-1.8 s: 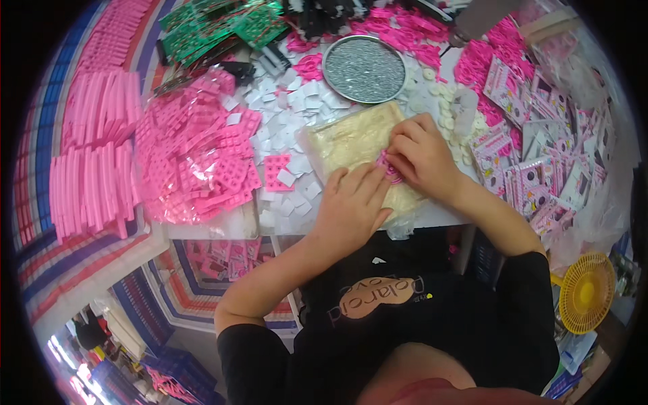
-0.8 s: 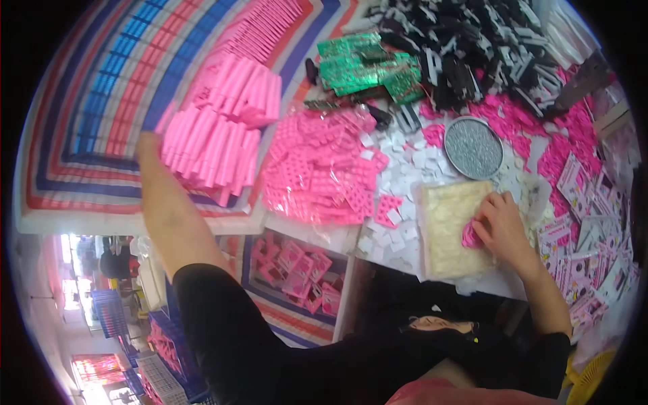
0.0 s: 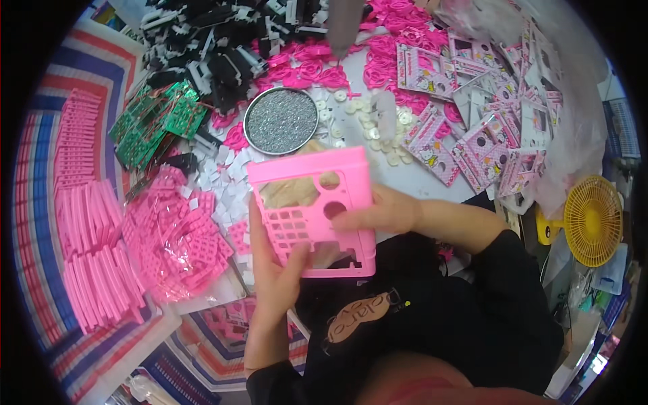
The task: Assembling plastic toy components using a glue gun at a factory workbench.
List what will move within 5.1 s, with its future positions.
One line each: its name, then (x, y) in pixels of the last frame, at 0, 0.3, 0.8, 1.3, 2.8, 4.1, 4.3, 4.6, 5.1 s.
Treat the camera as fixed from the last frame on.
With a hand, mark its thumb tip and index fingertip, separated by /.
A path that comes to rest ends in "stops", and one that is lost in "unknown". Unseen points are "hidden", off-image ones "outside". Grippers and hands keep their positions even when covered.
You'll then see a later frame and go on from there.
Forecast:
pink plastic toy panel: (314, 213) (272, 203) (247, 200) (257, 203) (281, 202) (274, 214) (275, 217) (274, 217) (264, 217)
printed cartoon faceplate card: (425, 71) (425, 71) (425, 71) (417, 71) (277, 229) (270, 237) (269, 238) (267, 234) (262, 231)
left hand: (299, 243)/(242, 202) (246, 234)/(219, 206) (236, 235)/(211, 215) (253, 239)/(225, 217) (290, 242)/(228, 208) (285, 250)/(224, 221) (287, 247)/(226, 219) (293, 243)/(231, 221) (211, 225)/(220, 210)
right hand: (333, 221)/(311, 200) (399, 60)/(396, 51) (380, 50)/(379, 33) (418, 82)/(393, 40) (315, 227)/(291, 192) (309, 253)/(283, 207) (309, 262)/(285, 205) (314, 274)/(277, 207) (321, 245)/(291, 205)

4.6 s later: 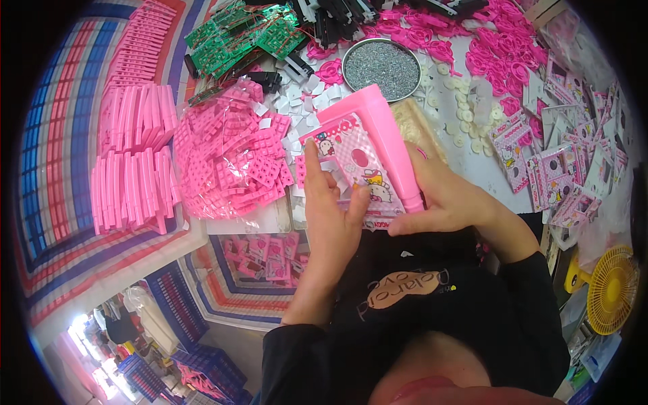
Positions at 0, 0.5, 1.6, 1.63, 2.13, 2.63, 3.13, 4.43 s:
pink plastic toy panel: (369, 154) (352, 152) (400, 162) (397, 162) stops
gray electric screwdriver: outside outside outside outside outside outside hidden (536, 30)
left hand: (367, 189)/(309, 147) (287, 145)/(299, 133) (349, 180)/(361, 164) (349, 181)/(361, 164) (384, 218)/(391, 196) (386, 191)/(385, 174) (408, 180)/(403, 168) (396, 79)/(387, 80)
right hand: (388, 226)/(373, 145) (400, 200)/(380, 151) (435, 156)/(418, 126) (433, 161)/(416, 126) (447, 155)/(444, 127) (439, 133)/(436, 118) (417, 162)/(418, 151) unknown

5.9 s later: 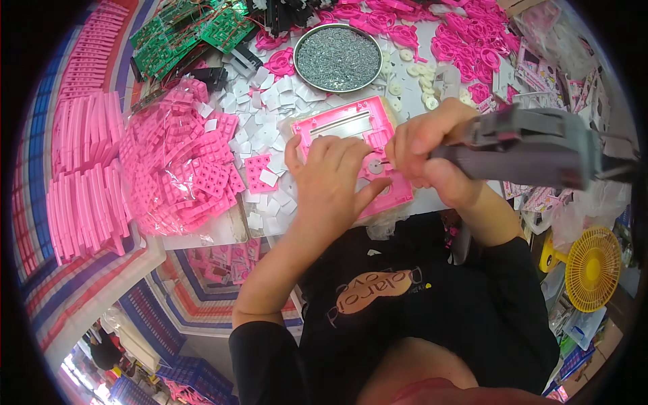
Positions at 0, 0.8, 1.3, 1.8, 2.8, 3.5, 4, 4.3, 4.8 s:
gray electric screwdriver: (516, 154) (510, 85) hidden hidden hidden hidden hidden hidden hidden
pink button keypad: (261, 173) (273, 178) (281, 182) (344, 214) hidden hidden (334, 165) stops
green and brown circuit board with wires: hidden hidden hidden hidden hidden (230, 20) (231, 12) (230, 1) outside
left hand: (377, 175)/(369, 164) (291, 176)/(284, 156) (273, 199)/(238, 157) (307, 240)/(294, 193) (224, 113)/(216, 102) (226, 35)/(206, 53) (217, 19)/(215, 28) outside outside
right hand: (424, 172)/(419, 140) (465, 107)/(434, 86) (388, 156)/(410, 106) (349, 204)/(344, 191) (360, 227)/(329, 162) (349, 204)/(322, 166) (309, 8)/outside outside (301, 24)/(294, 11)

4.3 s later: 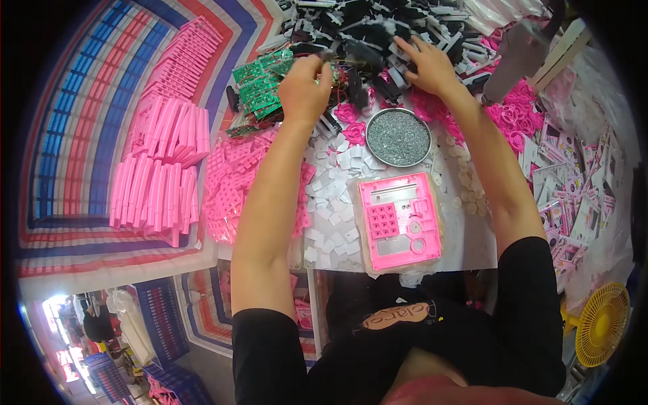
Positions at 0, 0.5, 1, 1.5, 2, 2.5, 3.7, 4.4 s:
green and brown circuit board with wires: (322, 73) (298, 57) (337, 115) (353, 221) (331, 203) (322, 191) (312, 196) (378, 242)
left hand: (327, 67)/(318, 69) (295, 51)/(295, 62) (332, 124)/(327, 113) (346, 203)/(338, 195) (313, 178)/(304, 163) (314, 205)/(335, 188) (300, 212)/(311, 182) (369, 253)/(376, 236)
right hand: (408, 69)/(394, 38) (370, 102)/(366, 90) (361, 78)/(354, 90) (353, 201)/(342, 184) (349, 216)/(333, 173) (355, 190)/(348, 184) (414, 213)/(400, 206) (460, 273)/(456, 280)

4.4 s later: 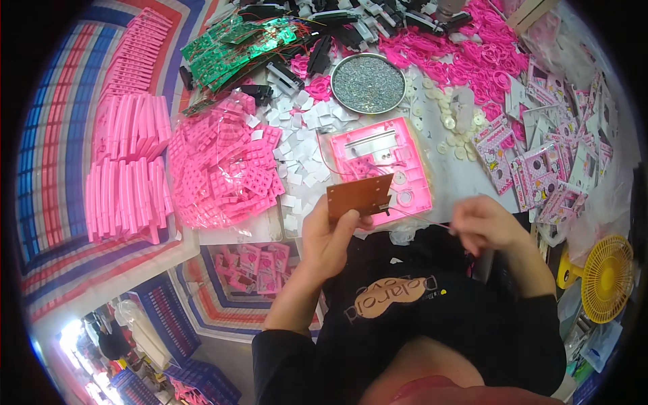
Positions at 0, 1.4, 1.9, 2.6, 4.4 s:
gray electric screwdriver: outside outside outside outside (403, 115)
green and brown circuit board with wires: (359, 198) (364, 172) (363, 169) (362, 173) (365, 167)
left hand: (351, 212)/(357, 192) (367, 217)/(359, 192) (368, 216)/(365, 193) (364, 63)/(351, 66) (372, 206)/(375, 181)
right hand: (457, 224)/(453, 232) (368, 161)/(354, 128) (386, 208)/(373, 179) (383, 209)/(370, 181) (373, 146)/(382, 126)

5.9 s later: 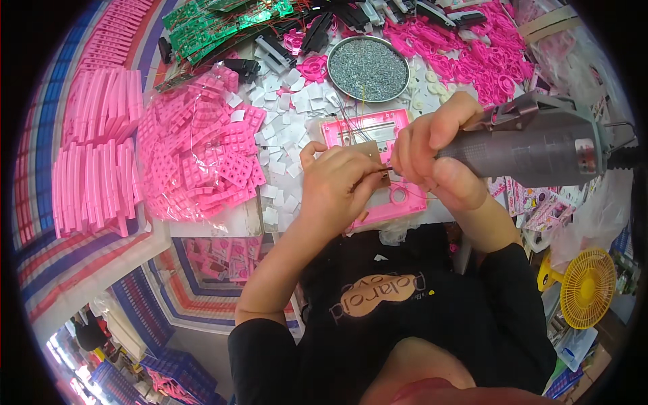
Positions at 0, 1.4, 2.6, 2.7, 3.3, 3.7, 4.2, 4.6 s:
gray electric screwdriver: (532, 147) (453, 177) (440, 106) (436, 108) (459, 53) (453, 27) hidden hidden
left hand: (377, 176)/(377, 171) (353, 169)/(345, 170) (346, 237)/(339, 235) (340, 233)/(332, 230) (362, 209)/(357, 203) (347, 195)/(352, 195) (355, 205)/(351, 204) (351, 205)/(353, 206)
right hand: (442, 170)/(443, 130) (359, 205)/(373, 188) (325, 156)/(341, 138) (323, 158)/(339, 140) (361, 133)/(362, 69) (361, 194)/(361, 183) (364, 198)/(361, 184) (369, 198)/(364, 184)

